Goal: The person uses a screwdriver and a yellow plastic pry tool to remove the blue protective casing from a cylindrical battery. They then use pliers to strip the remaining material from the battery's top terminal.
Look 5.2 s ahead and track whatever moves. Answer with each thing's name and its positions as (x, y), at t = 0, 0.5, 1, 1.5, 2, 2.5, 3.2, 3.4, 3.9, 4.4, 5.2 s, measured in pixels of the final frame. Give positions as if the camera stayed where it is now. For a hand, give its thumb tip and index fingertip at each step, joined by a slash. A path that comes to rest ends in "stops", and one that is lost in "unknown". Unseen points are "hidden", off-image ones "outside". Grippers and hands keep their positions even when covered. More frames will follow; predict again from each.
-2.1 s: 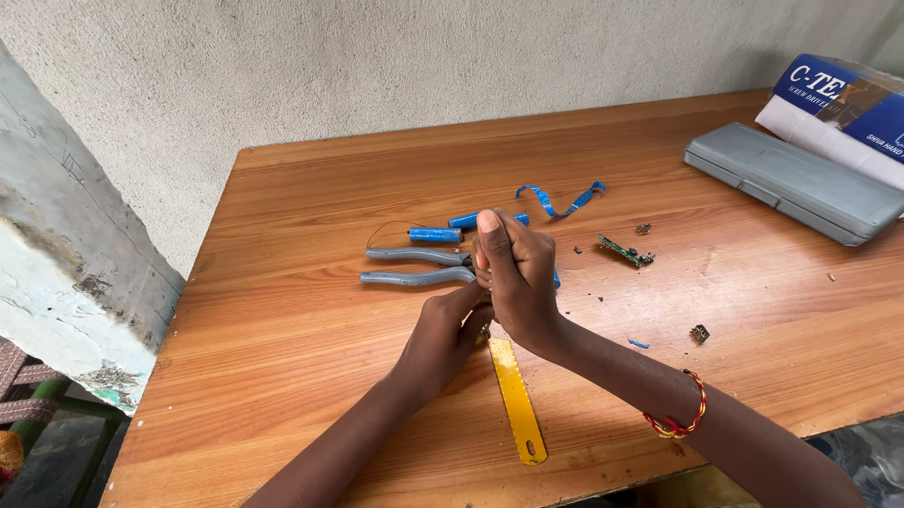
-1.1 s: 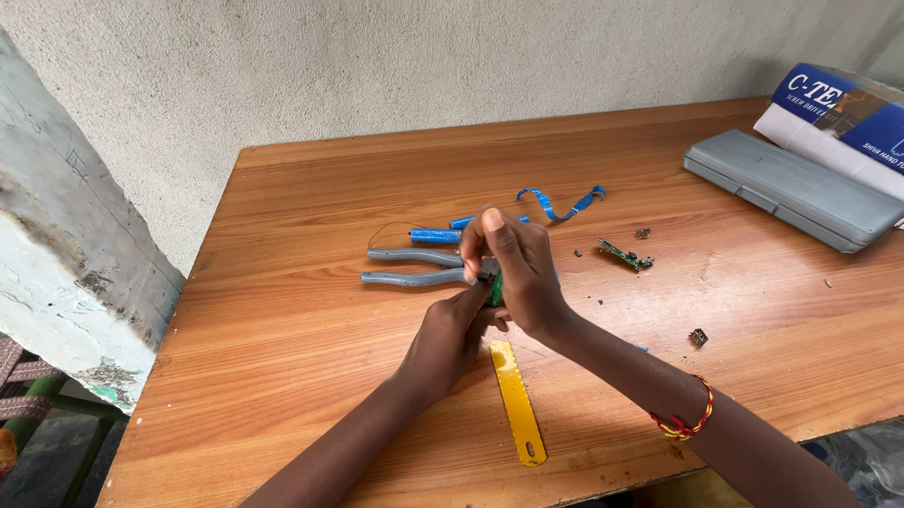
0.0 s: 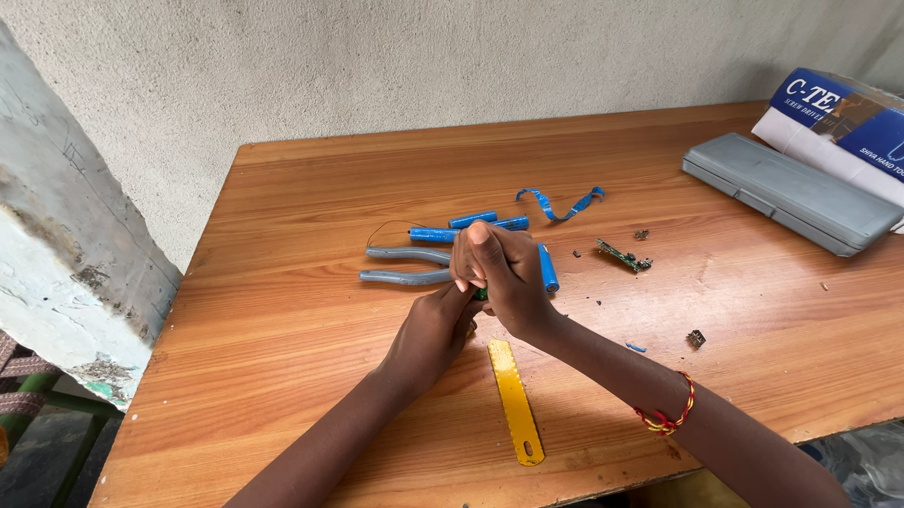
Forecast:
grey-handled pliers: (435, 265) (435, 265) (435, 265) (435, 265) (433, 265) (429, 287) (518, 250) (521, 240) (518, 239) (517, 246) (543, 211)
green screwdriver: (480, 294) (480, 290) (481, 285) (480, 272) (481, 273) (483, 277) (489, 282) (489, 280) (496, 286) (502, 293) (502, 291)
blue cylindrical battery: (472, 219) (472, 219) (472, 219) (472, 219) (472, 219) (472, 219) (472, 219) (472, 219) (472, 219) (456, 206) (417, 188)
blue cylindrical battery: (508, 224) (508, 224) (508, 224) (508, 224) (508, 224) (499, 223) (484, 204) (484, 204) (484, 204) (480, 206) (466, 204)
crumpled blue casing scrap: hidden hidden hidden (507, 302) (507, 302) (507, 302) (556, 277) (557, 285) (523, 326) stops
left hand: (477, 309)/(476, 291) (476, 308)/(474, 286) (491, 307)/(478, 292) (489, 291)/(481, 285) (490, 294)/(480, 281) (490, 296)/(482, 284) (496, 304)/(488, 293) (498, 304)/(491, 296) (503, 310)/(492, 301) (510, 317)/(499, 302) (502, 315)/(502, 297)
right hand: (480, 228)/(487, 276) (482, 223)/(488, 273) (473, 216)/(478, 266) (462, 272)/(457, 252) (467, 297)/(448, 255) (487, 303)/(441, 267) (523, 231)/(504, 225) (517, 233)/(522, 214) (492, 262)/(541, 225) (496, 261)/(533, 252) (528, 220)/(529, 207)

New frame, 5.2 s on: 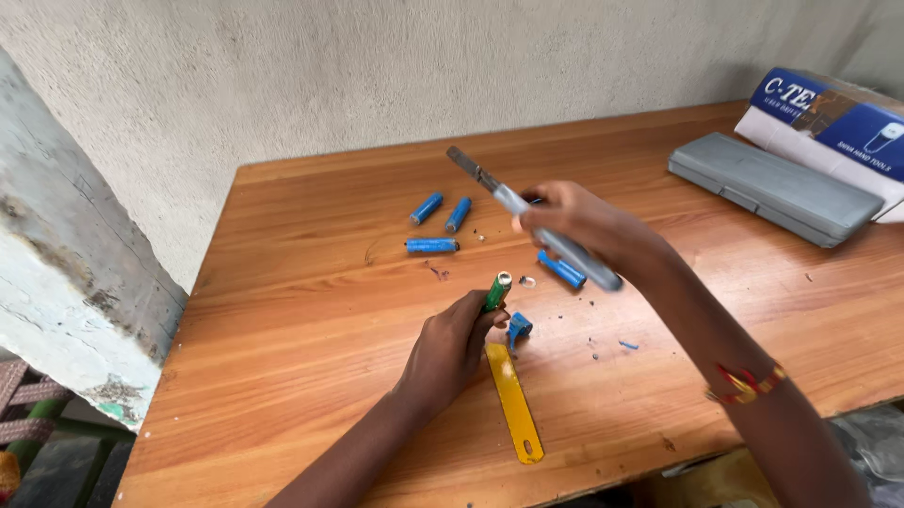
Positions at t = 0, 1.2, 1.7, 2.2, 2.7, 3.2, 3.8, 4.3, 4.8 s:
grey-handled pliers: (531, 217) (569, 311) (571, 310) (585, 310) (570, 311) (562, 297) (567, 306) (566, 310) (584, 275)
right hand: (519, 226)/(520, 213) (569, 356)/(567, 267) (574, 353)/(567, 260) (581, 353)/(572, 258) (575, 362)/(567, 269) (564, 346)/(558, 247) (563, 350)/(562, 267) (568, 353)/(561, 260) (582, 328)/(582, 233)

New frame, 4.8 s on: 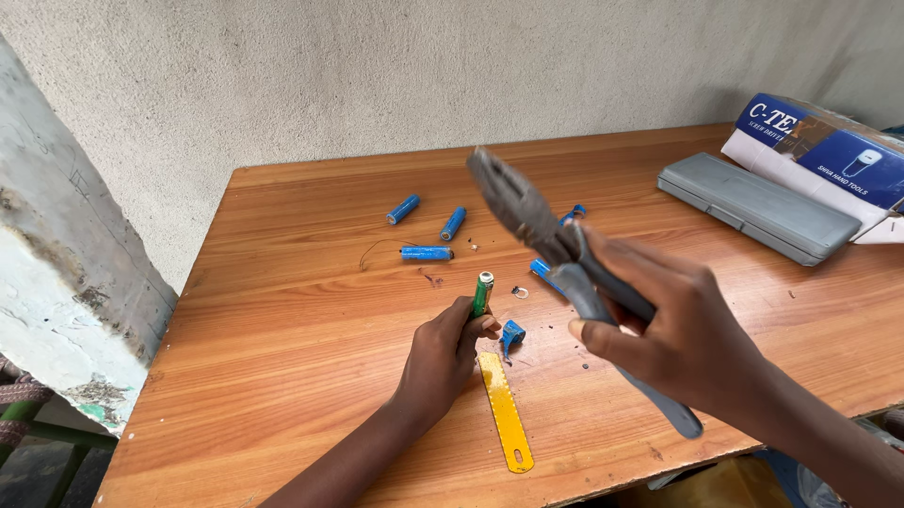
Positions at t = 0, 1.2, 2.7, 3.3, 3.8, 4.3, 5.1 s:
grey-handled pliers: (582, 282) (532, 299) stops
green screwdriver: (482, 296) (460, 339) (468, 312) (470, 314) (470, 324) (475, 334) (479, 330)
bare gold-coloured battery: hidden (466, 359) (486, 323) (487, 331) (487, 353) stops
left hand: (483, 321)/(479, 319) (470, 381)/(439, 362) (498, 341)/(476, 336) (504, 351)/(484, 333) (489, 359)/(485, 329) (489, 358)/(486, 333) (494, 364)/(489, 338)
right hand: (576, 335)/(577, 243) (522, 319)/(532, 291) (512, 317)/(504, 295) (511, 329)/(501, 304) (507, 376)/(496, 348) stops

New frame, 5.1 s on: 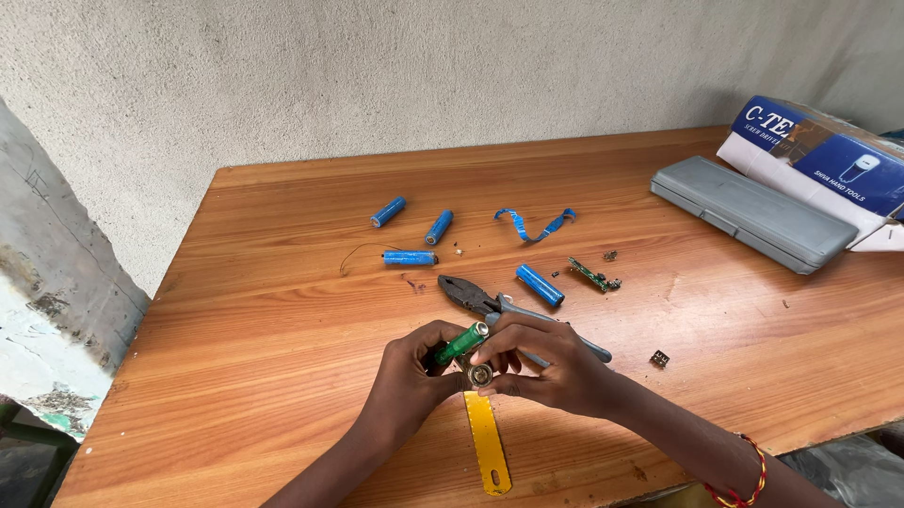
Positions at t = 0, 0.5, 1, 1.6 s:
bare gold-coloured battery: (475, 371) (479, 349) (478, 376) (476, 379)
left hand: (477, 379)/(473, 351) (486, 366)/(476, 347) (480, 349)/(469, 344) (476, 351)/(458, 357)
right hand: (487, 397)/(480, 364) (497, 342)/(487, 320) (486, 338)/(472, 342) (480, 341)/(470, 348)

